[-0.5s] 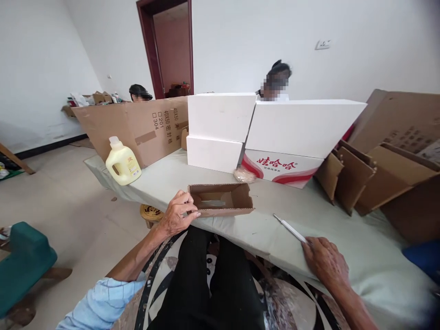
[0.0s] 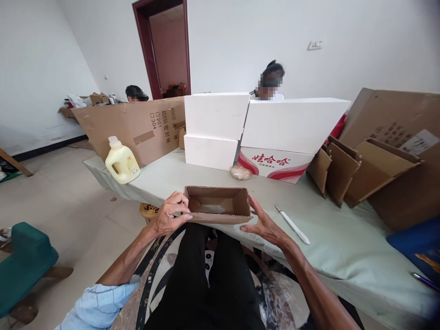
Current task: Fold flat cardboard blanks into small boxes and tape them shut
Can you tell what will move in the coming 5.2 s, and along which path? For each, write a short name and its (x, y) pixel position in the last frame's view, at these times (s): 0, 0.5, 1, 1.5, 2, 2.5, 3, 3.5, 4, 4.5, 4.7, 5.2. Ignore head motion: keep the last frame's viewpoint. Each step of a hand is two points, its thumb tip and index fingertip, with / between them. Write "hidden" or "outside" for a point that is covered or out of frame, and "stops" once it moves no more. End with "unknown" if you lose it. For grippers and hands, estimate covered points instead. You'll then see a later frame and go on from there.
small brown cardboard box: (217, 205) (218, 208) (232, 208) (227, 208) (219, 197) (214, 197) (214, 195) (219, 199) (222, 198) (213, 200) (212, 201) (216, 202)
strip of clear tape: hidden hidden hidden hidden hidden hidden (220, 188) (227, 199) (244, 210) (273, 195) (261, 186) (242, 170)
left hand: (192, 212)/(190, 218) (187, 206)/(188, 192) (192, 228)/(208, 206) (202, 213)/(203, 188) (209, 200)/(204, 175) (199, 212)/(205, 173) (202, 204)/(208, 184) (205, 207)/(209, 187) (205, 205)/(209, 185) (196, 206)/(202, 189) (193, 209)/(202, 192) (193, 210)/(204, 191)

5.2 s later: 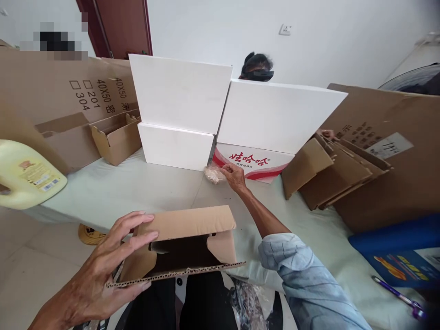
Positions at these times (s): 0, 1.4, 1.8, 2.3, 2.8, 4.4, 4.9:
small brown cardboard box: (180, 246) (169, 298) (177, 310) (188, 310) (176, 283) outside (422, 282)
left hand: (141, 266)/(159, 234) (133, 280)/(165, 225) (118, 301)/(164, 234) (140, 283)/(137, 218) (154, 224)/(115, 197) (174, 236)/(169, 227) (168, 229)/(166, 229)
right hand: (220, 169)/(222, 172) (229, 251)/(223, 252) (216, 276)/(197, 268) (260, 252)/(252, 239) (253, 288)/(226, 261) outside (365, 299)/(359, 309)

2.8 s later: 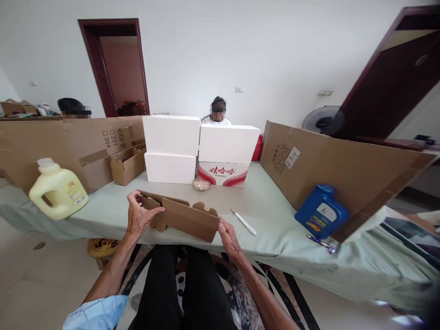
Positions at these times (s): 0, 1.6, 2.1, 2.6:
small brown cardboard box: (180, 216) (283, 211) (284, 210) (285, 207)
left hand: (164, 206)/(140, 193) (175, 222)/(171, 220) (169, 224)/(167, 227) unknown
right hand: (218, 222)/(207, 222) (291, 251)/(291, 265) (292, 241)/(292, 249) (295, 238)/(295, 248)

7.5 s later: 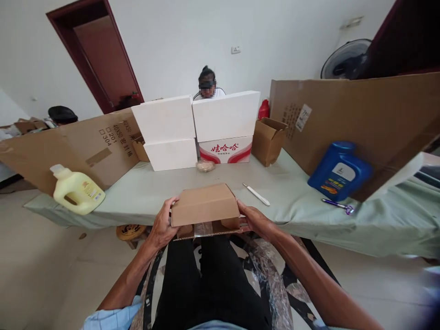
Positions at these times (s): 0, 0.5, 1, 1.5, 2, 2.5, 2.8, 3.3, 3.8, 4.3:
small brown cardboard box: (206, 211) (198, 200) (197, 201) (195, 201) (195, 201) (195, 201) (193, 201) (196, 199) stops
left hand: (182, 219)/(178, 198) (179, 204)/(173, 188) (179, 230)/(173, 194) (178, 221)/(175, 189) (183, 219)/(177, 188) (182, 209)/(179, 188) (180, 197)/(181, 186) (186, 203)/(181, 189) (185, 202)/(181, 186) (187, 206)/(181, 185)
right hand: (235, 201)/(225, 210) (222, 192)/(221, 198) (218, 188)/(218, 192) (203, 195)/(193, 183) (199, 199)/(191, 194) (195, 192)/(194, 197) (198, 192)/(195, 196) (200, 202)/(196, 206) (200, 203)/(195, 205) (200, 203)/(193, 203)

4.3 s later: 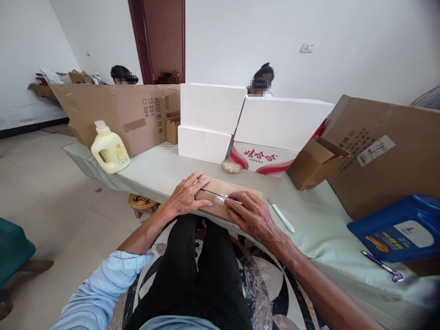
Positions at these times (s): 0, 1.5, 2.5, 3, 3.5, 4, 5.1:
small brown cardboard box: (224, 199) (223, 199) (221, 215) (224, 208) (225, 208) (225, 211) (223, 205)
left hand: (211, 203)/(211, 180) (211, 204)/(210, 181) (209, 217)/(211, 181) (211, 203)/(213, 184) (213, 214)/(215, 184) (199, 225)/(215, 186) (203, 201)/(209, 186)
right hand: (230, 207)/(223, 203) (227, 210)/(221, 206) (245, 211)/(240, 202) (245, 207)/(239, 198) (245, 207)/(238, 197) (242, 213)/(239, 198) (241, 203)/(234, 191)

